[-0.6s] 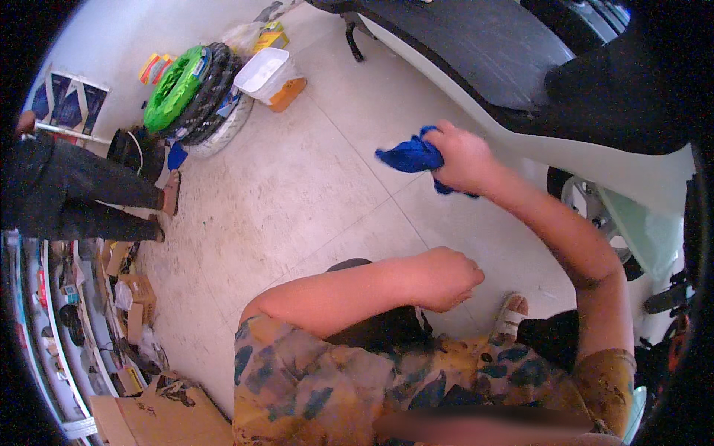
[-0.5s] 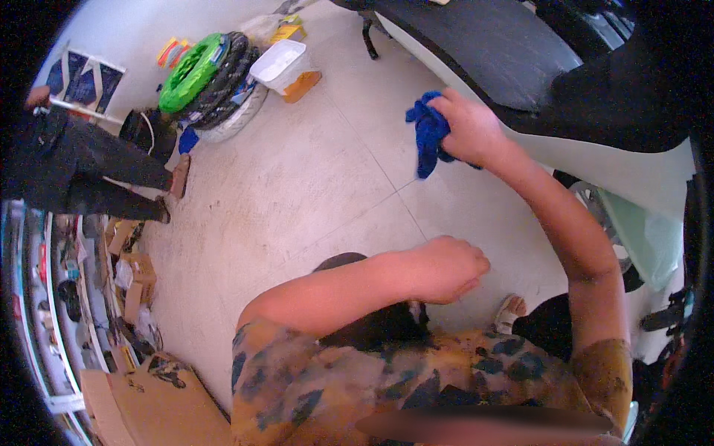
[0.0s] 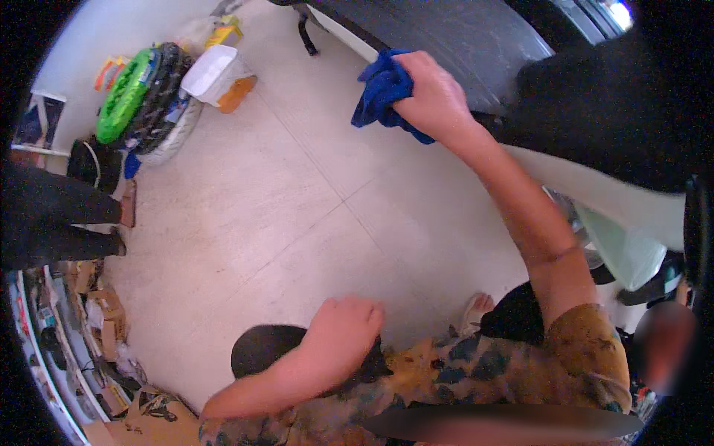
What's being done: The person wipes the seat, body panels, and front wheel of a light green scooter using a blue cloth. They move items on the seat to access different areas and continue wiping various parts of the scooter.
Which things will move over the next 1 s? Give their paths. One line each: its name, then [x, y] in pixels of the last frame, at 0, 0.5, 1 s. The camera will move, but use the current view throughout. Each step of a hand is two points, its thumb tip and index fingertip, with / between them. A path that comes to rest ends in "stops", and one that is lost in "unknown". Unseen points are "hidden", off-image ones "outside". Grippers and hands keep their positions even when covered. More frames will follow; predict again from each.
blue cloth: [384, 89] [439, 57] [443, 66]
left hand: [368, 333]/[376, 311] [383, 387]/[390, 350] [437, 391]/[430, 359]
right hand: [398, 94]/[393, 63] [455, 64]/[460, 31] [451, 82]/[458, 53]

